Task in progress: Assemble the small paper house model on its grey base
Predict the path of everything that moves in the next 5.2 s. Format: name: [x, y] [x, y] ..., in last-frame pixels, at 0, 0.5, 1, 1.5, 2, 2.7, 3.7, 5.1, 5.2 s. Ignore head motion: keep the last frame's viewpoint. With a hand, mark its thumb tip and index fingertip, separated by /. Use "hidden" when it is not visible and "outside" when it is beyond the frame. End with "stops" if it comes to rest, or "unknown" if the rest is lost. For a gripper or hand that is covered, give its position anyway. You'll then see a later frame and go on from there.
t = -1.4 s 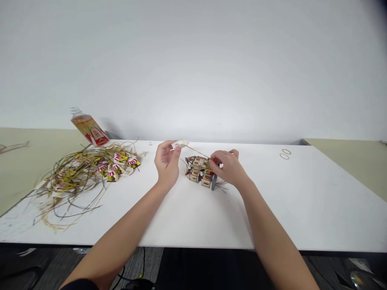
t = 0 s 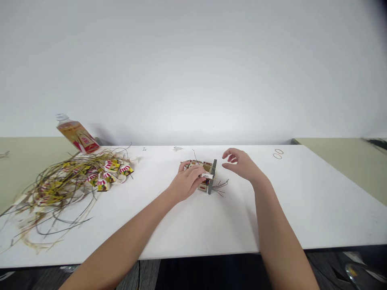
paper house model on grey base: [201, 176] [196, 175] [194, 175] [193, 177] stops
striped awning piece with wires: [206, 175] [204, 172] [201, 169] [191, 163] [192, 166] [201, 168] [196, 169] stops
left hand: [202, 176]/[205, 174] [200, 173]/[202, 171] [196, 171]/[199, 168] [190, 165]/[191, 161] [193, 166]/[193, 164] [199, 171]/[199, 168] [192, 174]/[197, 164] [195, 169]/[194, 170] [195, 168]/[194, 171]
right hand: [223, 167]/[221, 163] [208, 177]/[206, 173] [203, 178]/[202, 173] [211, 175]/[212, 175] [222, 164]/[224, 163] [222, 161]/[221, 159] [203, 168]/[200, 165] [196, 180]/[202, 177] [196, 180]/[202, 177]

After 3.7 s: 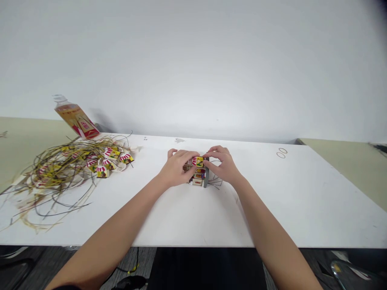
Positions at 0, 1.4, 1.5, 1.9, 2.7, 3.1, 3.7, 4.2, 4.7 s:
left hand: [194, 166]/[199, 157] [196, 161]/[196, 163] [197, 161]/[195, 164] [197, 162]/[195, 165] [197, 163]/[196, 163] [197, 162]/[196, 161] [199, 162]/[196, 165] [198, 162]/[194, 167] [197, 167]/[196, 163]
right hand: [205, 162]/[202, 158] [198, 173]/[203, 171] [198, 172]/[204, 171] [198, 171]/[204, 170] [200, 172]/[202, 161] [203, 167]/[202, 162] [200, 159]/[199, 163] [201, 161]/[204, 168] [200, 166]/[201, 164]

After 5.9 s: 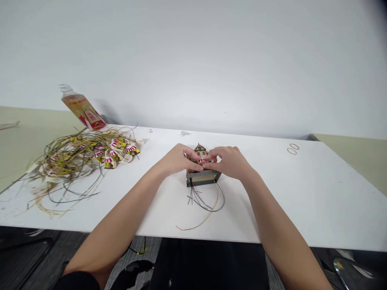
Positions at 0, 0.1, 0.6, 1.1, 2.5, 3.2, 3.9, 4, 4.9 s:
paper house model on grey base: [202, 166] [203, 168] [204, 174] [205, 168] [204, 168] [204, 167] [205, 156] stops
striped awning piece with wires: [203, 163] [203, 165] [205, 172] [206, 164] [205, 165] [207, 166] [208, 162] [209, 163] [211, 164]
left hand: [204, 170]/[201, 163] [204, 172]/[201, 165] [207, 180]/[205, 171] [206, 170]/[205, 163] [205, 171]/[203, 169] [204, 165]/[195, 169] [208, 156]/[198, 151] [209, 156]/[200, 151] [209, 157]/[203, 151]
right hand: [204, 164]/[209, 165] [204, 168]/[210, 168] [206, 173]/[213, 172] [206, 169]/[210, 166] [214, 162]/[216, 171] [207, 159]/[216, 169] [206, 156]/[206, 151] [205, 156]/[206, 150] [205, 157]/[204, 154]

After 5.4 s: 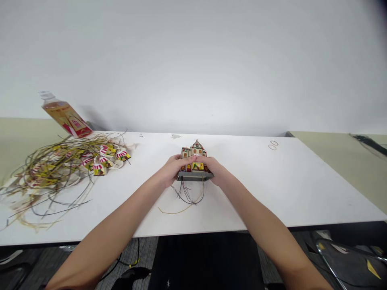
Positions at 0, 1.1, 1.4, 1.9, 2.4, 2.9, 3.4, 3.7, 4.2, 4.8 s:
paper house model on grey base: [195, 161] [194, 160] [195, 158] [194, 157] [188, 153] [187, 153] [187, 152] [186, 151] stops
striped awning piece with wires: [198, 165] [197, 158] [198, 161] [198, 161] [198, 156] [198, 155] [199, 155] [199, 154] [198, 155] [196, 153]
left hand: [198, 157]/[196, 158] [198, 161]/[196, 157] [197, 168]/[195, 154] [197, 168]/[192, 150] [197, 164]/[182, 143] [198, 164]/[180, 140] [199, 163]/[180, 142] [199, 162]/[178, 143] [198, 161]/[177, 141] [195, 160]/[174, 140]
right hand: [191, 158]/[189, 160] [197, 150]/[192, 156] [198, 158]/[192, 158] [200, 156]/[202, 149] [200, 160]/[201, 160] [201, 162]/[200, 162] [198, 158]/[198, 158] stops

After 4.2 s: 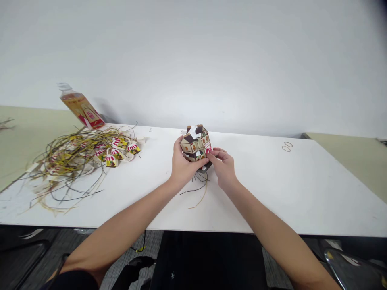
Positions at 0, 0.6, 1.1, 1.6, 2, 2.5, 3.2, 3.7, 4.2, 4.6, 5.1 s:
paper house model on grey base: [197, 147] [194, 146] [193, 146] [194, 146] [194, 146] [193, 145] [191, 144] [194, 145] [197, 147] [190, 142] [188, 139]
striped awning piece with wires: [209, 151] [206, 150] [205, 149] [206, 149] [205, 149] [205, 148] [203, 147] [204, 149] [206, 151] [194, 139] [193, 136]
left hand: [208, 158]/[187, 137] [206, 157]/[185, 136] [205, 156]/[184, 136] [206, 157]/[184, 135] [206, 156]/[185, 136] [205, 155]/[184, 135] [203, 153]/[183, 135] [203, 154]/[184, 134] [203, 154]/[188, 137] [193, 142]/[190, 138] [189, 139]/[186, 133]
right hand: [207, 153]/[208, 154] [208, 154]/[206, 155] [210, 151]/[209, 152] [214, 149]/[212, 151] [213, 149]/[212, 151] [215, 148]/[214, 150] [220, 147]/[221, 147] [220, 147]/[219, 147] [221, 146]/[218, 142] [211, 152]/[213, 146] [200, 166]/[197, 165]

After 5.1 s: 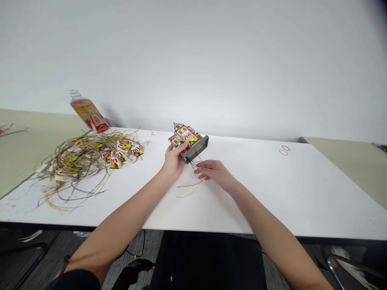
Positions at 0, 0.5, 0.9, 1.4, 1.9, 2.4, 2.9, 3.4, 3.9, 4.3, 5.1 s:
paper house model on grey base: [188, 142] [187, 141] [185, 140] [184, 140] [182, 140] stops
striped awning piece with wires: [193, 139] [191, 139] [187, 135] [184, 134] stops
left hand: [190, 142]/[186, 137] [189, 142]/[184, 135] [186, 141]/[184, 136] [184, 139]/[182, 136] [182, 139]/[181, 135] [182, 139]/[181, 135] [182, 139]/[182, 136] [182, 139]/[182, 136] [179, 138]/[180, 135] stops
right hand: [200, 168]/[197, 167] [204, 161]/[201, 164] [210, 155]/[206, 161] [205, 162]/[205, 164] [208, 160]/[206, 164] [208, 163]/[208, 164] [206, 165]/[207, 170] [206, 165]/[207, 170] [201, 171]/[199, 167] [188, 191]/[184, 185] [189, 189]/[187, 191]

